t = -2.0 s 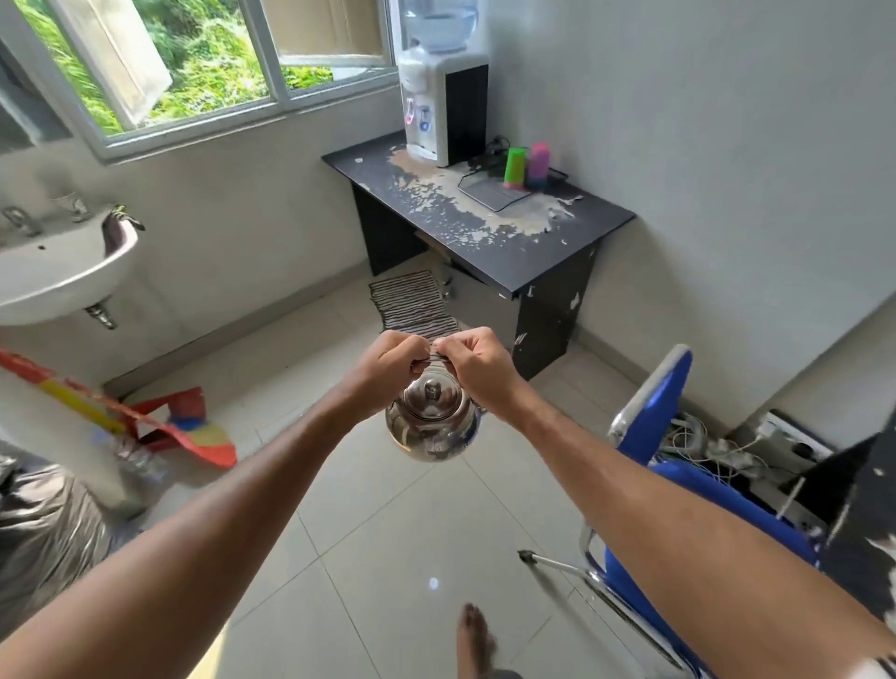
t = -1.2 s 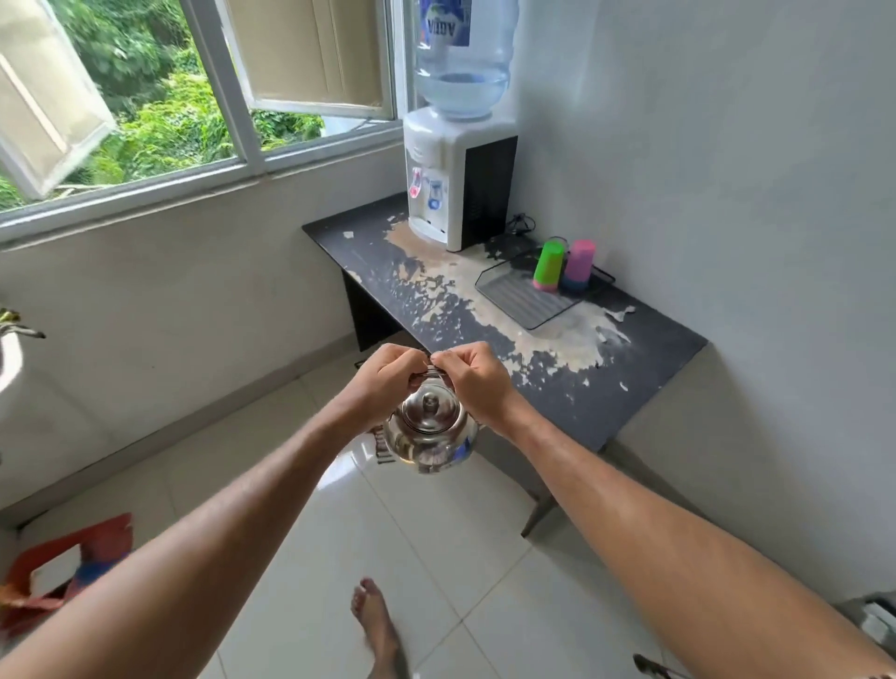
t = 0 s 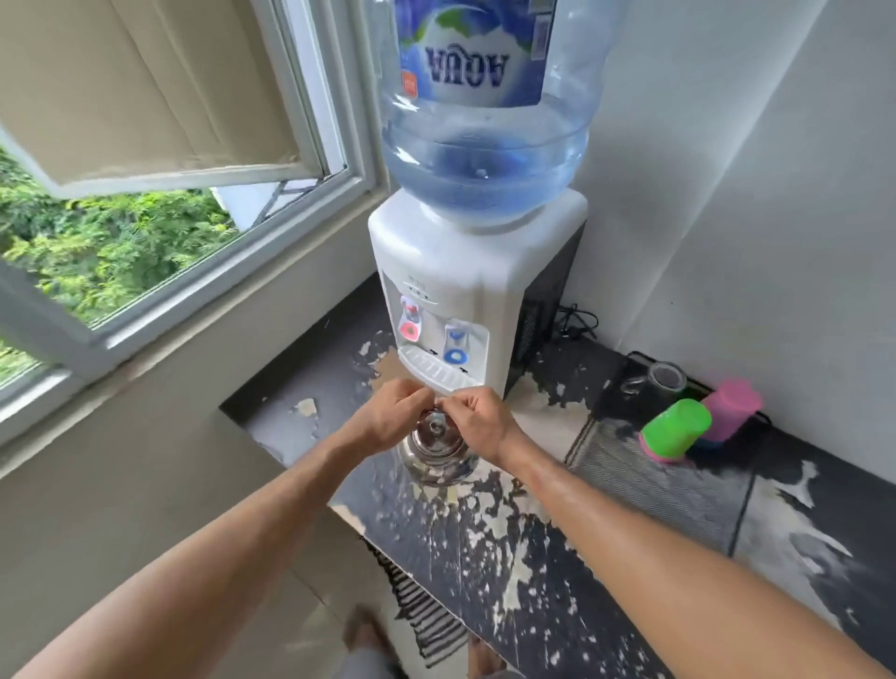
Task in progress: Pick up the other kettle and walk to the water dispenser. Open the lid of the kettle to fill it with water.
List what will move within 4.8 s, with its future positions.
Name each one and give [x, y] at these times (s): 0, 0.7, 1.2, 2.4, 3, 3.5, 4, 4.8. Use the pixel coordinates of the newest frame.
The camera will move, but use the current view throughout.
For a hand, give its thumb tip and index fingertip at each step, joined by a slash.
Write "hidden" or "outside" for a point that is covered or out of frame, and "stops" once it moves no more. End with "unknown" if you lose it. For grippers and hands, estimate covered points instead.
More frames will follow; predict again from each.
stainless steel kettle: [438, 445] [403, 409] [405, 411] [407, 420] [417, 418] stops
round steel kettle lid: [437, 428] [407, 403] [410, 405] [415, 415] [473, 413] [490, 443] [486, 438] [480, 443]
left hand: [433, 394]/[439, 419] [412, 380]/[399, 397] [406, 412]/[398, 415] [404, 434]/[430, 389] [404, 436]/[431, 392] [408, 430]/[431, 393] [410, 433]/[422, 382] [408, 409]/[409, 410]
right hand: [439, 398]/[455, 428] [418, 387]/[413, 405] [409, 416]/[403, 416] [413, 411]/[424, 409] [472, 416]/[481, 410] [491, 450]/[498, 439] [485, 431]/[496, 421] [432, 411]/[447, 407]

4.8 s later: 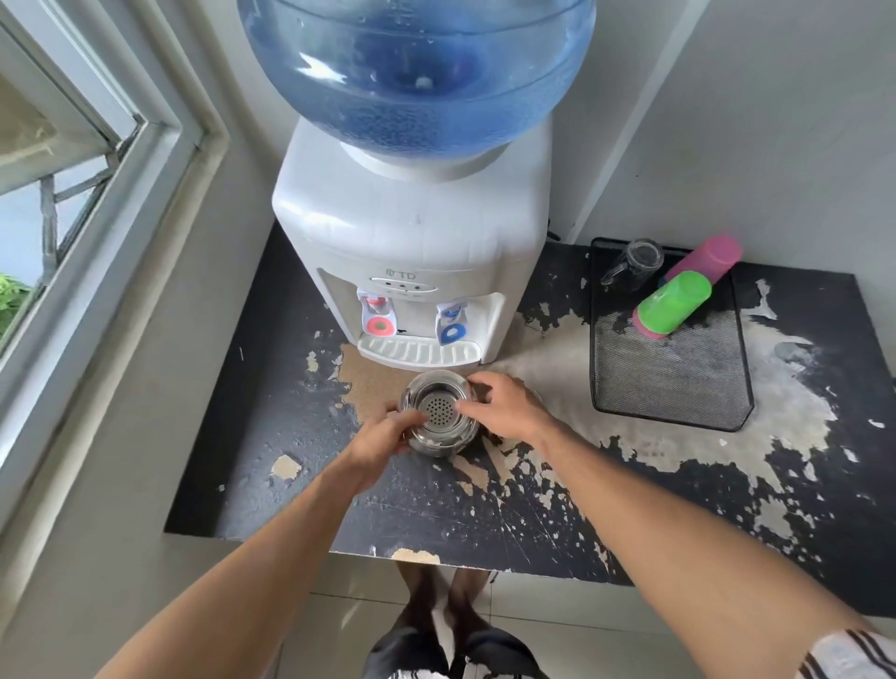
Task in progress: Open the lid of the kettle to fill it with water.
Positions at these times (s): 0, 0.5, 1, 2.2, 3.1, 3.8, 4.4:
stainless steel kettle: [440, 414] [446, 377] [450, 369] stops
blue dispenser tap lever: [452, 332] [452, 332] [452, 332] [453, 317] [451, 315] [452, 307] [451, 307]
left hand: [429, 418]/[417, 412] [426, 357]/[429, 368] [427, 341]/[428, 363] [425, 328]/[424, 354] [423, 334]/[423, 356] [428, 328]/[428, 357] [432, 330]/[428, 357]
right hand: [454, 406]/[461, 390] [458, 350]/[472, 356] [479, 342]/[488, 343] [452, 310]/[514, 326] [454, 311]/[508, 326] [452, 308]/[515, 316] [453, 309]/[514, 316]

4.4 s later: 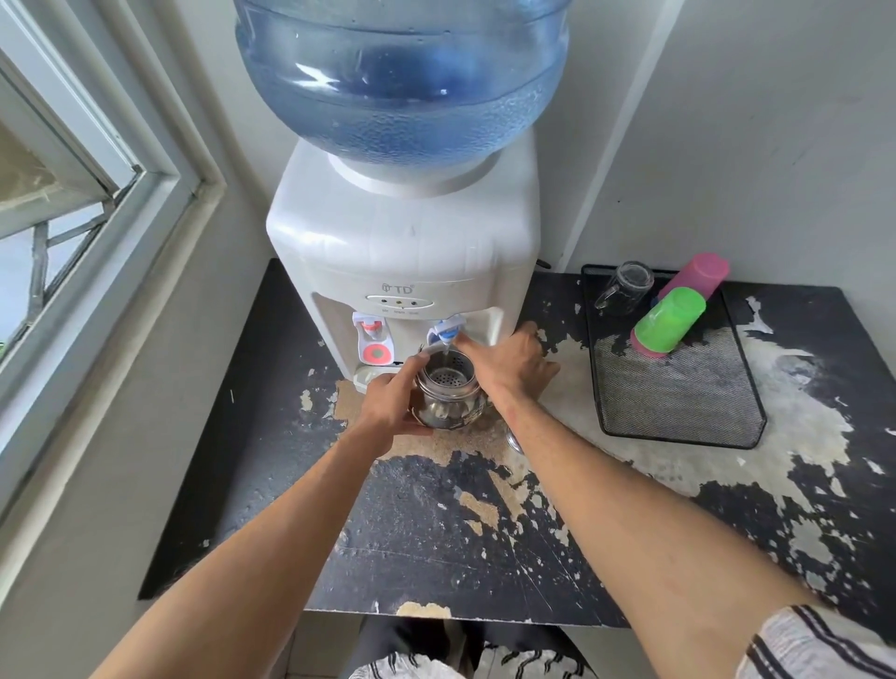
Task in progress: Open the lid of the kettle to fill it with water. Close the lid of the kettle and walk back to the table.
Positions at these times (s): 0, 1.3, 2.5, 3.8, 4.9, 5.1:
stainless steel kettle: [448, 391] [448, 391] [450, 416] [457, 449] [450, 452] [450, 452]
round steel kettle lid: [515, 442] [515, 442] [515, 442] [499, 401] [453, 436] [454, 435]
blue dispenser tap lever: [448, 332] [447, 332] [452, 354] stops
left hand: [430, 355]/[427, 386] [428, 357]/[428, 385] [424, 413]/[428, 418] [433, 451]/[438, 449] stops
right hand: [450, 332]/[513, 337] [451, 332]/[511, 338] [500, 342]/[509, 362] [505, 409]/[506, 396] [457, 449]/[460, 441] [458, 448]/[459, 437]

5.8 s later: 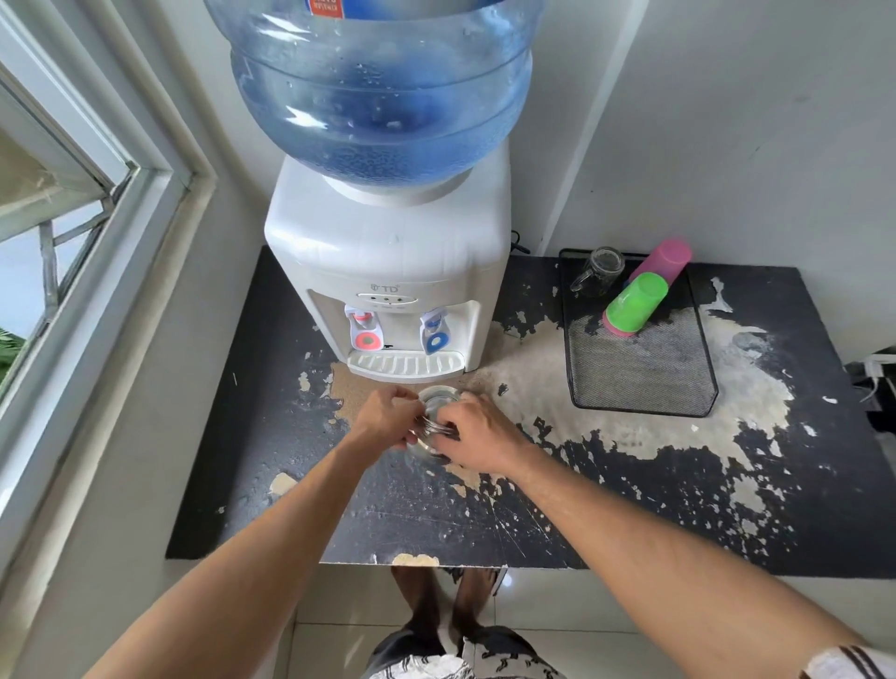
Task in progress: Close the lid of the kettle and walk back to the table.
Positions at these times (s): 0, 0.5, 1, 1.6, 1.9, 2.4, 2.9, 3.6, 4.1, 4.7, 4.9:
stainless steel kettle: [435, 423] [436, 426] [466, 429] [738, 523] outside outside outside hidden outside outside outside
round steel kettle lid: [438, 412] [438, 411] [468, 413] [736, 497] outside outside outside hidden outside outside outside
left hand: [416, 407]/[415, 405] [431, 392]/[427, 419] [467, 374]/[456, 395] [774, 460]/[759, 477] outside outside outside unknown
right hand: [432, 439]/[442, 436] [427, 426]/[437, 424] [459, 398]/[468, 408] [759, 479]/[769, 501] outside outside outside unknown

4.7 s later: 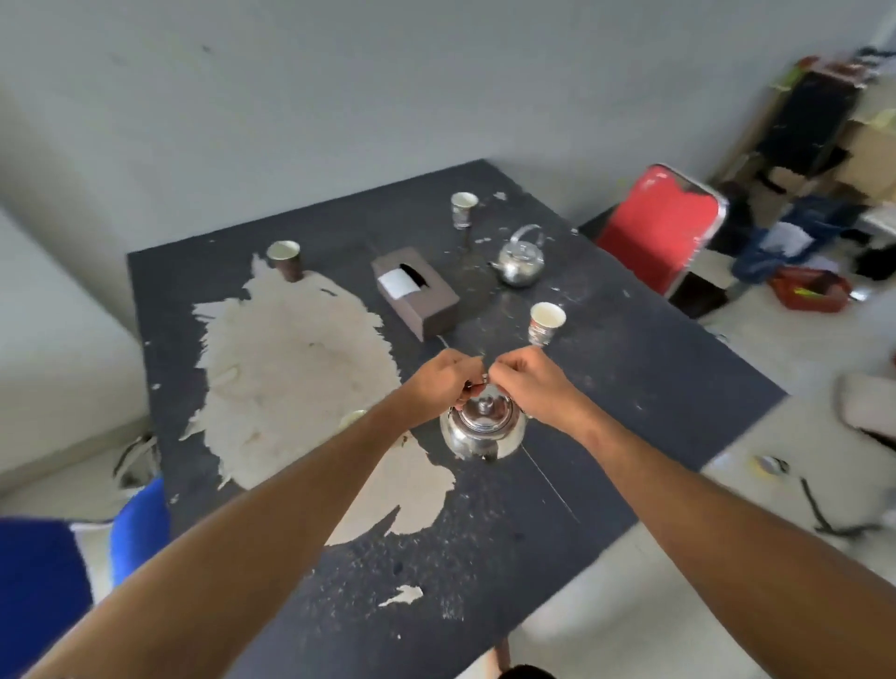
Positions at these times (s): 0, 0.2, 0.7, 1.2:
stainless steel kettle: [483, 423] [442, 383] [347, 343] [301, 326]
round steel kettle lid: [484, 409] [440, 370] [342, 332] [297, 317]
left hand: [474, 378]/[463, 391] [426, 338]/[419, 355] [320, 307]/[316, 324] [279, 300]/[273, 311]
right hand: [491, 373]/[514, 387] [437, 334]/[461, 343] [328, 306]/[354, 311] [286, 299]/[308, 311]

